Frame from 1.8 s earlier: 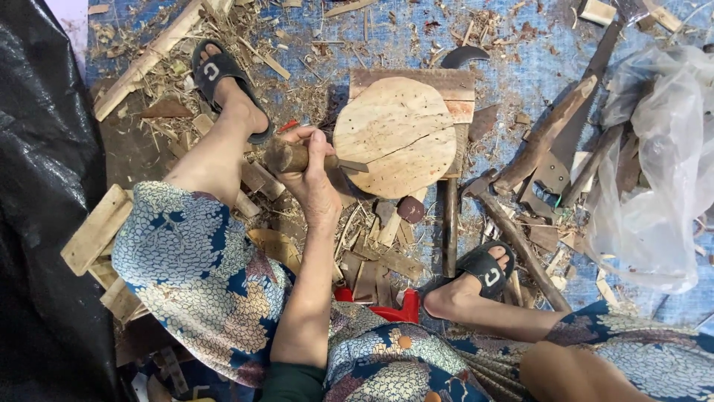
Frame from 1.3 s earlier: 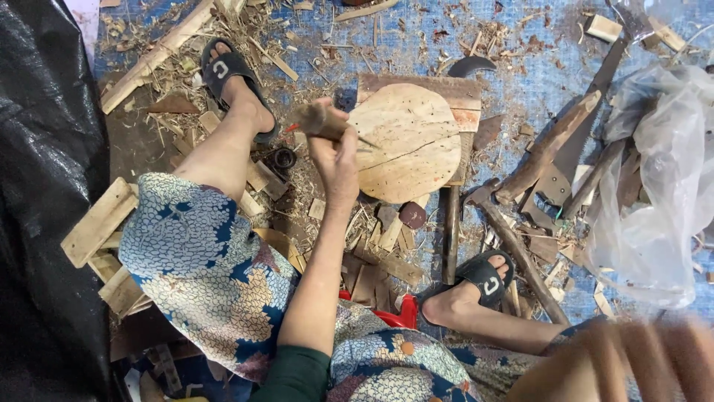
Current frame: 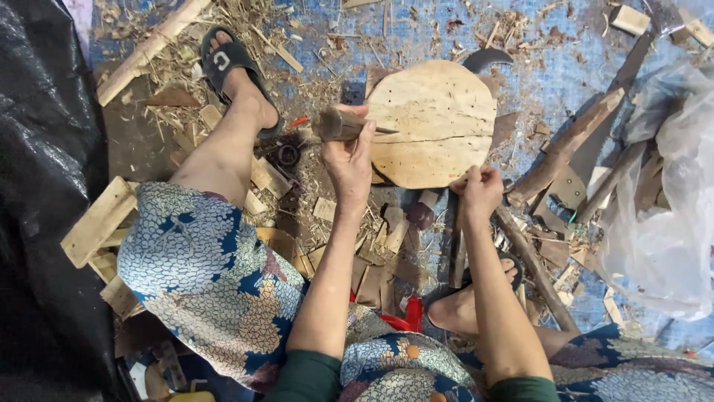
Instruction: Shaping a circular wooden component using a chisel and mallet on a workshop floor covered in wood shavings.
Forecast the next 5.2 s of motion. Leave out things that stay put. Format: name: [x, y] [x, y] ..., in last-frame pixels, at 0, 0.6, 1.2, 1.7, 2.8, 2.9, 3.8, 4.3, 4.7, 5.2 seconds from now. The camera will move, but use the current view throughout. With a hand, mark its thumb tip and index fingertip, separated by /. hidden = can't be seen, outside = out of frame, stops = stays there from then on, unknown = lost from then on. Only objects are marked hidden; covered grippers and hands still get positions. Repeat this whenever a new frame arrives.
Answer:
wooden-handled chisel: [349, 126] [365, 91] [355, 101] [397, 75] [436, 67] [437, 77] [420, 75] [427, 75] [441, 75] [433, 73]
round wooden disc: [431, 124] [438, 131] [435, 135] [433, 146] stops
claw hammer with long wooden handle: [529, 257] [529, 257] [529, 257] [529, 257] [529, 257] [529, 257] [529, 257] [526, 255] [660, 225] outside
long-handled curved billhook: [459, 229] [459, 229] [459, 229] [459, 229] [573, 170] [566, 160] [611, 204] [603, 250] stops
left hand: [372, 119]/[357, 109] [388, 76]/[367, 59] [376, 82]/[358, 73] [426, 58]/[413, 45] [462, 70]/[453, 62] [462, 81]/[454, 81] [446, 77]/[449, 64] [454, 79]/[450, 69] [462, 81]/[452, 79] [456, 79]/[451, 68]
right hand: [475, 170]/[476, 169] [492, 216]/[487, 219] [463, 180]/[463, 189] [481, 229]/[482, 235] [502, 204]/[506, 201] [498, 195]/[502, 200] [565, 248]/[594, 255] [500, 234]/[514, 232] [603, 189]/[613, 181] [590, 139]/[608, 146]

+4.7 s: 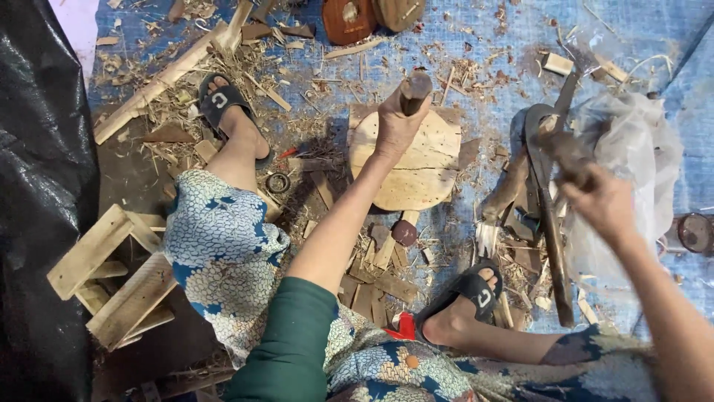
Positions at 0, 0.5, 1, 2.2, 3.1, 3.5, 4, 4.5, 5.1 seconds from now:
wooden-handled chisel: [413, 97] [406, 95] [403, 97] [409, 98] [389, 96] [374, 92] [399, 105] [403, 107] [405, 108]
claw hammer with long wooden handle: [591, 181] [621, 144] [578, 92] [530, 60] [560, 75] [516, 97] [507, 52] [498, 95] [515, 89]
left hand: [430, 101]/[422, 100] [425, 99]/[420, 91] [424, 100]/[418, 102] [424, 110]/[420, 93] [412, 99]/[402, 87] [397, 94]/[389, 97] [418, 112]/[413, 106] [422, 118]/[415, 99] [423, 117]/[417, 100]
right hand: [561, 187]/[568, 180] [538, 136]/[554, 142] [489, 109]/[493, 84] [481, 79]/[482, 58] [501, 93]/[510, 101] [471, 106]/[479, 77] [472, 65]/[475, 45] [451, 93]/[472, 86] [460, 88]/[460, 58]

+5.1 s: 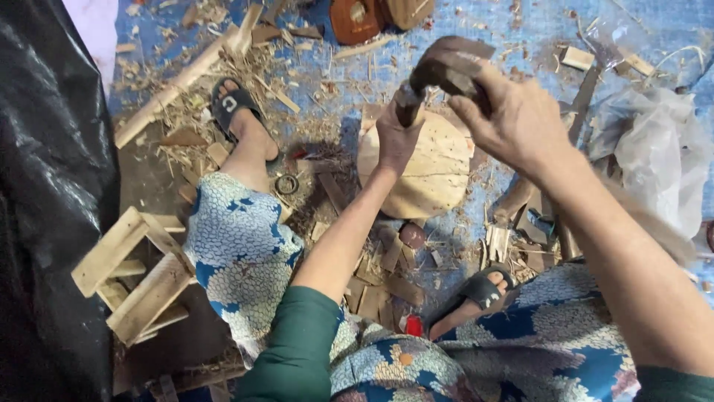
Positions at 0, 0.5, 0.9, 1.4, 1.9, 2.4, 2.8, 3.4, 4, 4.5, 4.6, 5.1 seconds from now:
wooden-handled chisel: [406, 109] [403, 106] [401, 105] [354, 110] [339, 118] [338, 124] [343, 125] [349, 125] [380, 124] [386, 128] [382, 125] [389, 129]
claw hammer with long wooden handle: [491, 95] [499, 86] [517, 66] [567, 198] [554, 207] [552, 211] [551, 209] [548, 207] [463, 101] [473, 134] [466, 112] [489, 128]
left hand: [425, 118]/[417, 101] [418, 121]/[413, 101] [420, 111]/[414, 98] [363, 96]/[358, 91] [343, 101]/[337, 98] [338, 99]/[333, 99] [350, 101]/[346, 100] [362, 104]/[356, 99] [397, 118]/[396, 112] [405, 122]/[402, 118] [400, 122]/[397, 119] [410, 127]/[407, 123]
right hand: [456, 90]/[456, 61] [466, 88]/[476, 59] [486, 74]/[494, 63] [469, 161]/[482, 164] [459, 175]/[472, 171] [460, 177]/[471, 173] [460, 177]/[471, 173] [460, 176]/[470, 170] [423, 107]/[422, 92] [423, 120]/[426, 89] [429, 116]/[429, 93] [431, 112]/[440, 97]

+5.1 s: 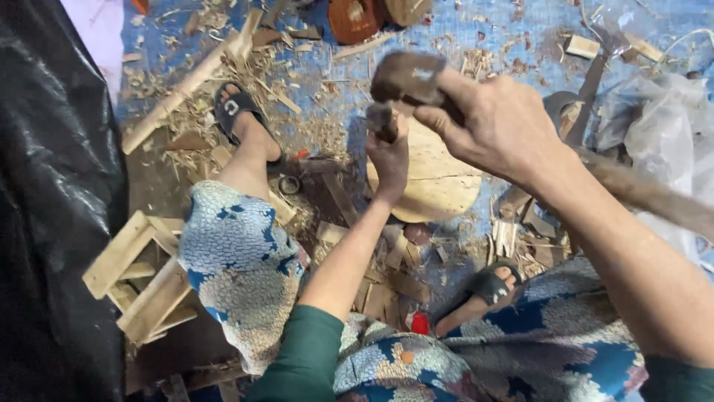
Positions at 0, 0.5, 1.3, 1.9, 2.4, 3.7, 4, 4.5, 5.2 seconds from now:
wooden-handled chisel: [383, 123] [373, 113] [333, 139] [324, 120] [337, 116] [361, 106] [374, 102] [377, 102] [393, 105]
claw hammer with long wooden handle: [480, 117] [516, 123] [575, 239] [529, 183] [515, 218] [515, 224] [514, 224] [514, 223] [513, 112]
left hand: [403, 120]/[400, 116] [392, 109]/[392, 118] [321, 116]/[319, 119] [317, 91]/[316, 95] [349, 95]/[346, 95] [387, 95]/[384, 94] [397, 97]/[396, 91] [399, 97]/[397, 92] [415, 106]/[410, 99]
right hand: [420, 104]/[428, 88] [449, 97]/[473, 101] [476, 188]/[490, 189] [495, 180]/[509, 178] [483, 212]/[495, 210] [471, 209]/[489, 215] [471, 210]/[487, 214] [472, 209]/[488, 215] [494, 125]/[508, 131]

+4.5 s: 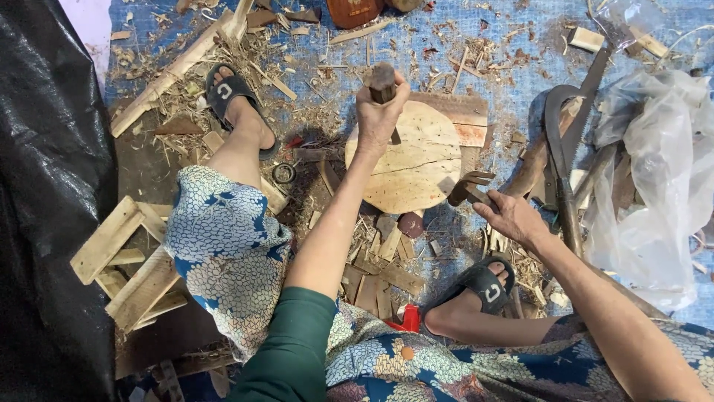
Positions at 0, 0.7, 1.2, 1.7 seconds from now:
wooden-handled chisel: [384, 92] [401, 96] [405, 100] [411, 104]
claw hammer with long wooden handle: [519, 221] [525, 106] [485, 81] [499, 82]
left hand: [407, 87]/[405, 83] [423, 97]/[419, 90] [424, 103]/[419, 99] [428, 112]/[427, 97]
right hand: [477, 205]/[493, 212] [504, 119]/[519, 126] [452, 93]/[447, 61] [466, 85]/[501, 93]

